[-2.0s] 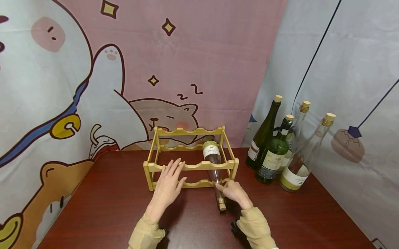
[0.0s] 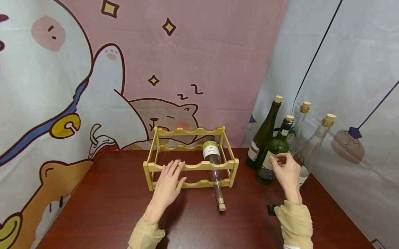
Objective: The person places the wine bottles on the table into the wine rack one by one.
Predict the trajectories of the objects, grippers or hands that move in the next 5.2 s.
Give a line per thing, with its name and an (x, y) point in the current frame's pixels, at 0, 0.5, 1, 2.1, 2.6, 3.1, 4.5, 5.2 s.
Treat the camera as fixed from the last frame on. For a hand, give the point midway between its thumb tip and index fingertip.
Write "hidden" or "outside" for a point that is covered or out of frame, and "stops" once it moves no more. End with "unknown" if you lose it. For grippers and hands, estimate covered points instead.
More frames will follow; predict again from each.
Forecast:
clear wine bottle with white and yellow label: (307, 156) (307, 156) (307, 156) (305, 156) (304, 156) (302, 160) (311, 165) (310, 165)
right hand: (277, 157) (300, 148) (321, 138) (318, 129) (320, 130) (322, 135) (335, 138) (335, 137)

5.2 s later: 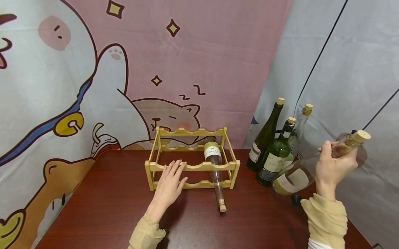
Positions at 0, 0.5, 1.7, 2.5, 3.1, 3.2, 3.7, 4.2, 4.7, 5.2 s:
clear wine bottle with white and yellow label: (312, 167) (302, 166) (274, 171) (261, 175) (249, 179) (247, 180) (240, 180) (238, 180) (235, 180) (229, 178)
right hand: (337, 139) (329, 142) (307, 148) (292, 153) (280, 157) (279, 158) (273, 158) (272, 159) (269, 158) (261, 155)

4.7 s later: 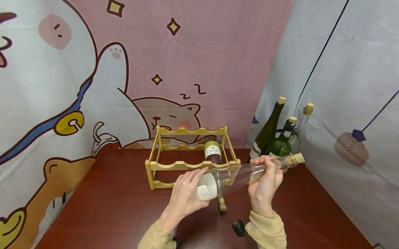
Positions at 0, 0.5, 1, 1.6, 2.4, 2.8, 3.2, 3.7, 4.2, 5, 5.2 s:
clear wine bottle with white and yellow label: (235, 180) (229, 177) (221, 172) (217, 170) (216, 175) (216, 177) (216, 179) (216, 181) (216, 182) (217, 185) (218, 186)
left hand: (211, 187) (207, 185) (199, 181) (196, 179) (195, 180) (195, 180) (195, 181) (196, 182) (195, 182) (200, 186) (203, 187)
right hand: (270, 158) (262, 155) (247, 165) (249, 173) (245, 168) (245, 169) (245, 170) (248, 179) (248, 181) (251, 185) (252, 189)

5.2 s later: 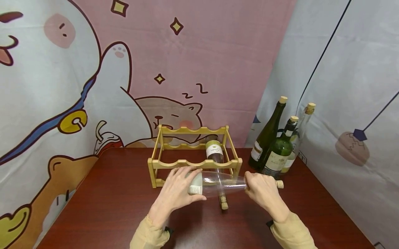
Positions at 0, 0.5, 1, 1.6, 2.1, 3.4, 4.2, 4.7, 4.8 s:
clear wine bottle with white and yellow label: (220, 185) (220, 192) (221, 196) (220, 199) (220, 200) (212, 198) (206, 194) (203, 189) (202, 189)
left hand: (205, 185) (188, 166) (181, 165) stops
right hand: (254, 187) (253, 200) (254, 211) (249, 219) (245, 226) (230, 226) (220, 218) (212, 213) (211, 211)

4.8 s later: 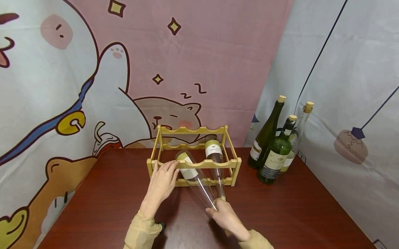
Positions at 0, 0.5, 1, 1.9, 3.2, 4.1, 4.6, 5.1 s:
clear wine bottle with white and yellow label: (201, 189) (198, 184) (196, 181) (194, 173) stops
right hand: (211, 211) (207, 207) (201, 204) (197, 193) (194, 184) stops

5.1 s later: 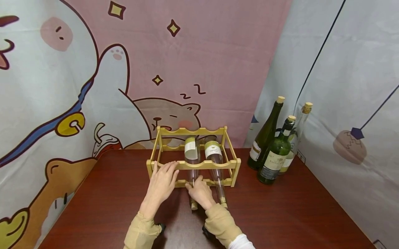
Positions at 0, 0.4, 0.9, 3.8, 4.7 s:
right hand: (194, 184) (194, 186) (195, 188) (195, 192) (197, 191)

